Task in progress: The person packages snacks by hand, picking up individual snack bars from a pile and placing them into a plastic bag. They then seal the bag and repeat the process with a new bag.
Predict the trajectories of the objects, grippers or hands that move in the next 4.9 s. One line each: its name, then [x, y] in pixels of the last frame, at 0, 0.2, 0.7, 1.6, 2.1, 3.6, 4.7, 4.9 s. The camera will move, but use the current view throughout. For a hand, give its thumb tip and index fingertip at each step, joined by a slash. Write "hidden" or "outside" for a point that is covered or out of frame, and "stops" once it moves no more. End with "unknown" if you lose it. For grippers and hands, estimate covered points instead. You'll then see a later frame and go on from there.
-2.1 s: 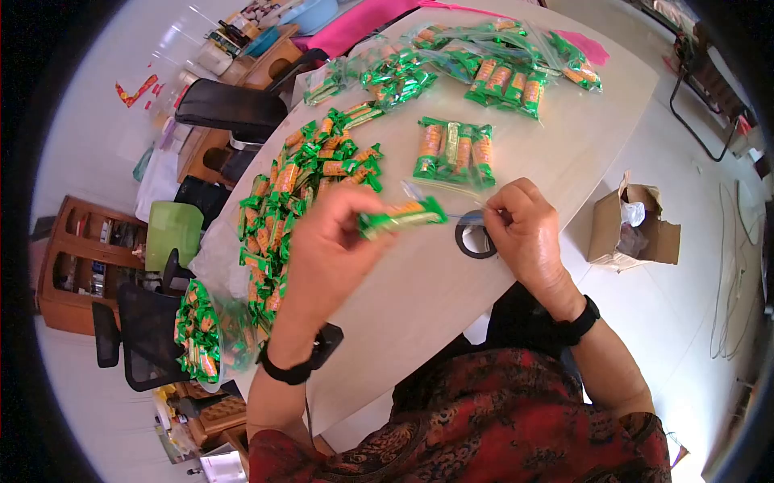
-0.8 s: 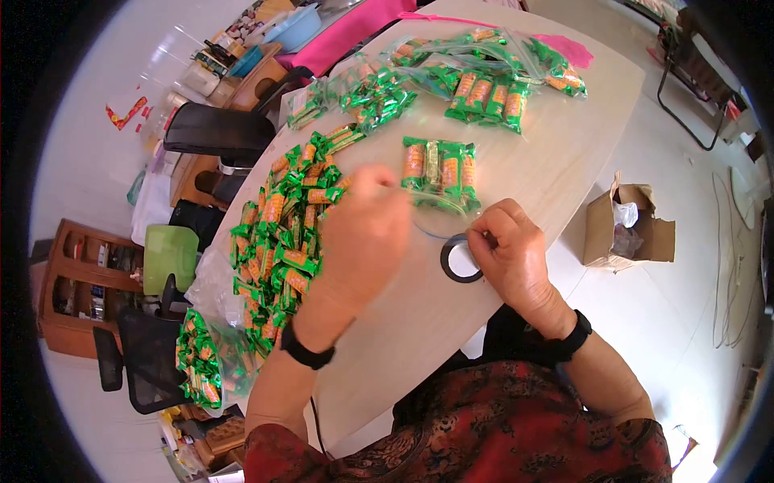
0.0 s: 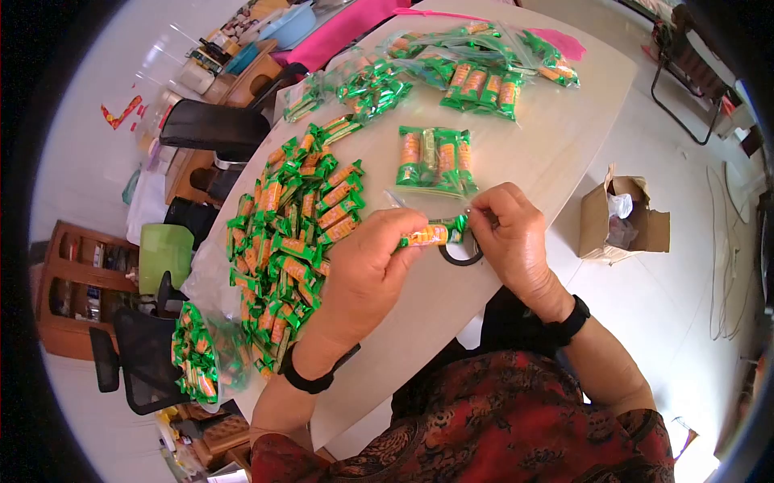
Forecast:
clear zip bag of snack bars: [434, 169] [434, 169] [437, 168] [445, 160] [440, 164] [442, 278] [450, 53] [442, 48]
green and orange snack bar: [429, 234] [432, 221] [465, 198] [473, 155] [460, 149] hidden hidden hidden
left hand: [409, 243]/[414, 218] [412, 239]/[415, 212] [457, 226]/[457, 212] [443, 179]/[440, 163] [393, 197]/[375, 177] [369, 338]/[336, 267] [302, 217]/[297, 228] [222, 207]/[223, 207]
right hand: [473, 212]/[479, 207] [477, 210]/[482, 204] [480, 212]/[488, 204] [478, 211]/[485, 205] [486, 169]/[484, 164] [407, 290]/[420, 282] [432, 33]/[438, 31] [432, 34]/[425, 24]

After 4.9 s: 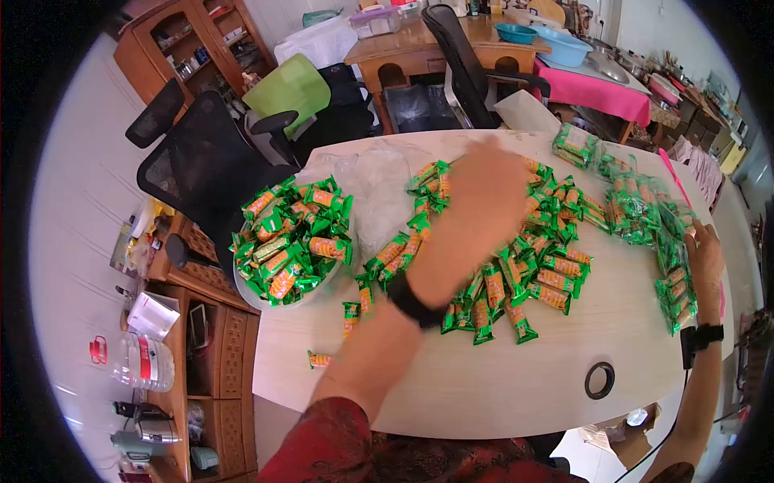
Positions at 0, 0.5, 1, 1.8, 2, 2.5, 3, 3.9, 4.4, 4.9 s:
clear zip bag of snack bars: [675, 232] [686, 244] stops
clear zip bag with white label: hidden hidden [560, 258] [601, 367] [599, 365] [626, 341] [628, 339] [629, 330] [639, 342] [639, 345]
green and orange snack bar: hidden hidden hidden hidden hidden hidden [586, 220] [617, 388] [633, 358] [632, 338]
left hand: [510, 179]/[504, 176] [407, 172]/[401, 168] [503, 266]/[516, 258] [564, 390]/[579, 381] [564, 389]/[581, 381] [611, 231]/[611, 227] [576, 211]/[583, 201] [590, 389]/[612, 384] [616, 361]/[628, 356] [620, 334]/[658, 317]
right hand: [690, 235]/[693, 223] [681, 301]/[683, 288] [605, 357]/[610, 332] [603, 390]/[613, 382] [597, 400]/[606, 392] [633, 368]/[635, 379] [632, 366]/[634, 375] [633, 361]/[633, 368] [624, 365]/[628, 370] [613, 369]/[620, 373]

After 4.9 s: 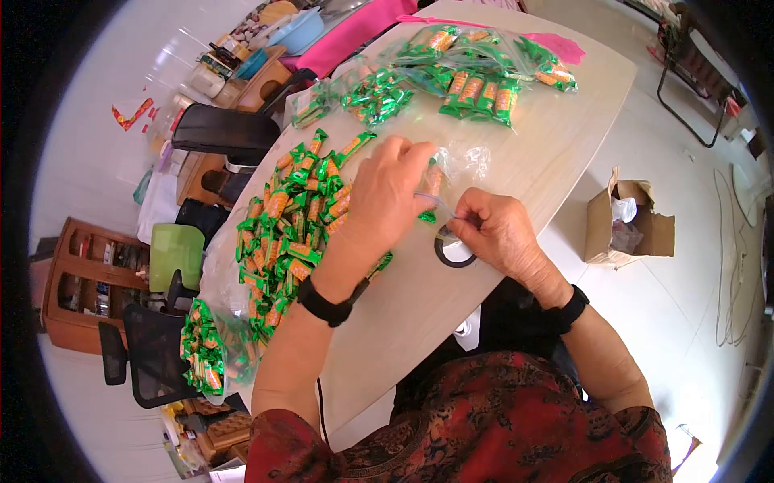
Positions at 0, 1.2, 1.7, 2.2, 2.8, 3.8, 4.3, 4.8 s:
clear zip bag with white label: [450, 179] [431, 179] [427, 181] [450, 174] [458, 165] [440, 168] [443, 171] [455, 164]
green and orange snack bar: [432, 184] [423, 168] [420, 173] [432, 155] hidden [432, 158] [428, 163] hidden
green and orange snack bar: [377, 264] [378, 263] [401, 255] [441, 192] [451, 176] [450, 162] [449, 164] hidden
green and orange snack bar: [353, 147] [353, 147] [353, 147] [353, 147] [353, 147] [374, 144] [432, 211] [462, 188]
left hand: [421, 193]/[427, 142] [375, 288]/[366, 245] [385, 286]/[384, 263] [435, 213]/[422, 201] [439, 199]/[448, 149] [357, 166]/[356, 145] [417, 226]/[413, 214] [440, 213]/[439, 200]

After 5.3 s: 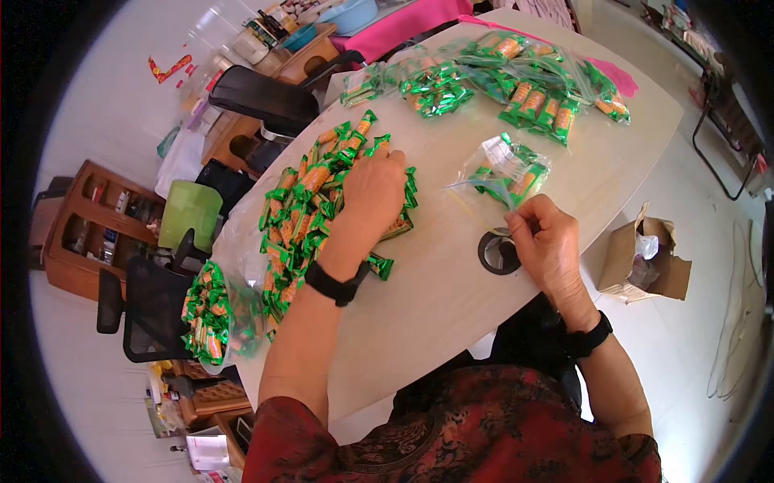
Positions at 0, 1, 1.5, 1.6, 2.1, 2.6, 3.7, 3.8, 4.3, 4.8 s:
clear zip bag with white label: [503, 173] [507, 175] [516, 170] [519, 170] [527, 170] [518, 173] [531, 171] [531, 170] [528, 171] [517, 172]
green and orange snack bar: [526, 184] [530, 182] [540, 177] stops
green and orange snack bar: [399, 184] [476, 227] [510, 217] [514, 212] hidden hidden hidden hidden hidden hidden
green and orange snack bar: hidden [400, 180] [400, 180] [400, 180] [400, 180] [402, 178] [514, 184] [512, 182] hidden hidden
left hand: [397, 168]/[392, 168] [438, 231]/[438, 230] [500, 225]/[506, 220] [504, 223]/[513, 217] [505, 212]/[499, 206] [382, 190]/[382, 184] [502, 180]/[488, 159] [497, 166]/[485, 154] [507, 162]/[488, 154] [397, 159]/[408, 136]

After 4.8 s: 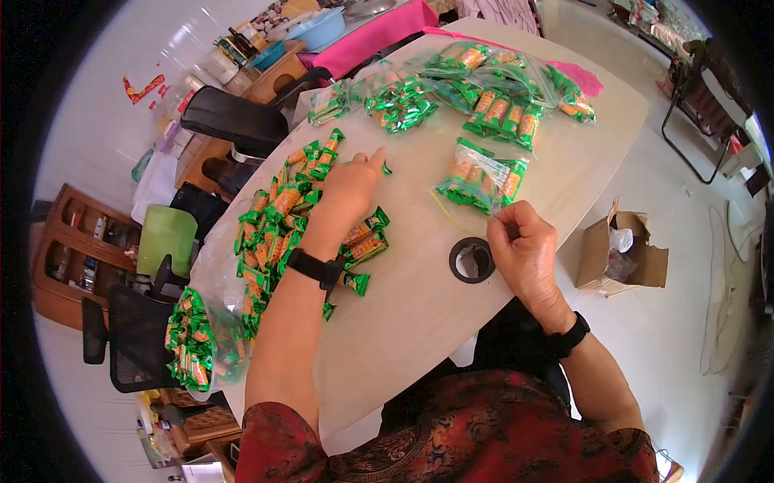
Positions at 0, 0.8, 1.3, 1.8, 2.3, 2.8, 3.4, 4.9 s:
green and orange snack bar: [375, 171] [467, 220] [491, 175] [488, 172] hidden hidden hidden hidden
green and orange snack bar: [365, 228] [365, 228] [365, 228] [367, 223] [368, 218] [468, 212] [498, 198] hidden
green and orange snack bar: [366, 248] [366, 248] [366, 248] [366, 248] [366, 248] [366, 248] [366, 248] [489, 209]
left hand: [366, 176]/[375, 153] [440, 233]/[455, 217] [473, 211]/[474, 205] [431, 202]/[434, 192] [353, 232]/[346, 222] [453, 227]/[447, 210] [477, 218]/[482, 197] [472, 226]/[479, 195]

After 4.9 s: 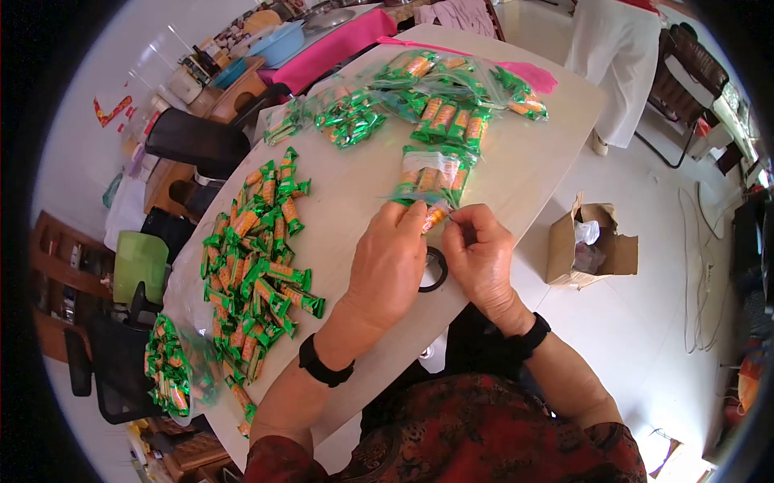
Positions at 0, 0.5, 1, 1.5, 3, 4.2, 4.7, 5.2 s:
clear zip bag with white label: [433, 179] [463, 173] [476, 166] [443, 173] [378, 439] [448, 65] [375, 82] [375, 82]
green and orange snack bar: [432, 219] [449, 207] [474, 178] hidden hidden hidden hidden hidden
left hand: [418, 236]/[422, 205] [426, 222]/[439, 202] [453, 193]/[461, 181] [377, 204]/[389, 187] [374, 335]/[367, 308] [206, 194]/[202, 198] [60, 335]/[60, 307] [202, 266]/[194, 253]
right hand: [449, 223]/[456, 219] [453, 222]/[461, 218] [452, 227]/[460, 222] [454, 218]/[454, 211] [397, 333]/[425, 321] [461, 46]/[469, 47] [393, 149]/[388, 146] [386, 250]/[381, 248]

